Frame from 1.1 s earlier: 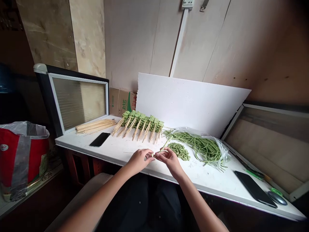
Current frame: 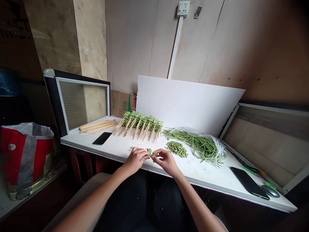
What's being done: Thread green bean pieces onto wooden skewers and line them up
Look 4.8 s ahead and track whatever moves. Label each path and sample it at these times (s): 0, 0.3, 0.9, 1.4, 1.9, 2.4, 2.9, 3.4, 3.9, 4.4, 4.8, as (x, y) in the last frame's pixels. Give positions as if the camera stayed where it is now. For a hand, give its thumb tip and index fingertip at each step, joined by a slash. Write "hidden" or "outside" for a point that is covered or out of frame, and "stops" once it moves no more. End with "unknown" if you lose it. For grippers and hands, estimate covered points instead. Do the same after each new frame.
long green bean: (151, 156) (148, 158) (148, 160) (138, 146) (133, 151) (128, 155) (143, 156) (146, 160) (148, 163) (128, 151) (129, 151)
left hand: (149, 155)/(151, 155) (146, 155)/(149, 156) (146, 158)/(150, 163) (141, 158)/(145, 163) (142, 154)/(143, 154) (148, 159)/(153, 151) (147, 157)/(148, 157) (144, 157)/(148, 162) (144, 160)/(148, 165) (141, 155)/(147, 155) (145, 158)/(151, 155)
right hand: (152, 157)/(153, 154) (149, 160)/(150, 157) (152, 159)/(148, 160) (157, 160)/(157, 161) (163, 153)/(162, 152) (149, 159)/(148, 159) (151, 159)/(151, 155) (149, 161)/(150, 161) (154, 161)/(154, 162) (165, 154)/(166, 157) (161, 153)/(161, 156)

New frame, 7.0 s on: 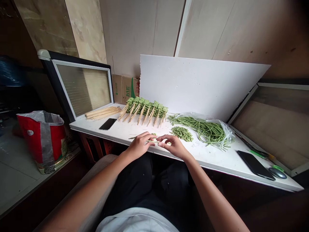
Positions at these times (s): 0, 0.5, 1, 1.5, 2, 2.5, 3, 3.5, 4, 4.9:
left hand: (154, 142)/(158, 137) (153, 142)/(154, 142) (153, 145)/(155, 151) (150, 139)/(152, 141) (152, 142)/(157, 136) (154, 143)/(156, 142) (151, 146)/(154, 151) (149, 143)/(151, 147) (153, 143)/(157, 135) (150, 148)/(153, 153)
right hand: (159, 143)/(157, 141) (155, 144)/(155, 142) (158, 145)/(157, 147) (176, 136)/(177, 137) (168, 138)/(168, 139) (158, 143)/(158, 142) (159, 145)/(155, 147) (174, 135)/(174, 136) (173, 137)/(174, 139) (160, 145)/(156, 148)

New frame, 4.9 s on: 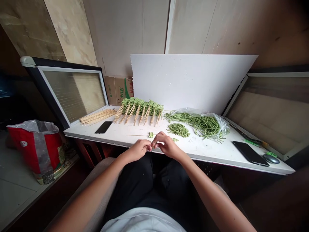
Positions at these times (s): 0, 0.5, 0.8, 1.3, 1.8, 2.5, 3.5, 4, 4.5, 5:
long green bean: (151, 146) (143, 144) (144, 143) (150, 139) (151, 138) (150, 141) (153, 143) hidden hidden hidden
left hand: (147, 148)/(150, 152) (147, 142)/(146, 147) (148, 139)/(147, 142) (151, 138)/(150, 137) (152, 139)/(150, 137) (152, 142)/(152, 143) (155, 145)/(151, 151) (145, 136)/(145, 141) (149, 140)/(148, 142) (152, 140)/(151, 140)
right hand: (156, 144)/(152, 147) (167, 134)/(167, 136) (175, 134)/(177, 136) (160, 137)/(159, 137) (154, 141)/(154, 140) (152, 142)/(150, 142) (156, 142)/(155, 144) (184, 122)/(182, 123) (188, 134)/(186, 134) (180, 126)/(178, 127)

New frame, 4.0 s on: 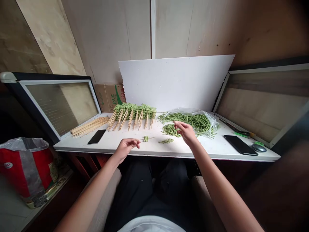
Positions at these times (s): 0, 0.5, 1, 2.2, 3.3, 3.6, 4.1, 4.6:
wooden skewer with bean pieces: (145, 139) (145, 139) (145, 139) (144, 140) (146, 131) (146, 132) stops
left hand: (138, 141)/(139, 146) (143, 144)/(143, 146) (146, 144)/(145, 144) (131, 142)/(133, 144) (129, 137)/(131, 138) (130, 137)/(131, 139) (129, 138)/(132, 140) (128, 139)/(130, 141)
right hand: (175, 123)/(173, 123) (181, 133)/(180, 134) (172, 127)/(171, 127) (160, 131)/(159, 130) (164, 126)/(162, 126) (164, 127)/(162, 127) (164, 127)/(161, 129) (162, 129)/(160, 131)

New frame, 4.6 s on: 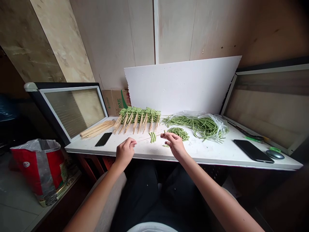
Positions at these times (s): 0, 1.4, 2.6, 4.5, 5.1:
short green bean piece: (164, 133) (155, 137) stops
short green bean piece: hidden hidden (166, 133) (158, 136) (158, 137)
short green bean piece: hidden hidden hidden (175, 144) (170, 134)

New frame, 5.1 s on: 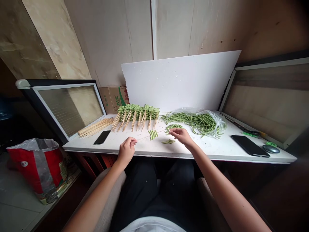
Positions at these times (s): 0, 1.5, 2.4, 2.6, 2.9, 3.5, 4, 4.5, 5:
short green bean piece: (169, 131) (164, 131) (161, 132) (161, 132) (160, 132) (156, 135) stops
short green bean piece: hidden hidden hidden hidden hidden hidden hidden (172, 140) (170, 134)
left hand: (134, 141)/(136, 143) (132, 142)/(136, 143) (129, 141)/(133, 142) (127, 142)/(133, 141) (126, 142)/(132, 141) (127, 141)/(133, 141) (127, 141)/(132, 141) stops
right hand: (169, 132)/(169, 132) (166, 131)/(163, 132) (162, 134)/(161, 133) (162, 132)/(161, 134) (161, 133)/(160, 133) (156, 136)/(157, 137) (157, 136)/(157, 135) (173, 140)/(171, 141) (171, 136)/(171, 135)

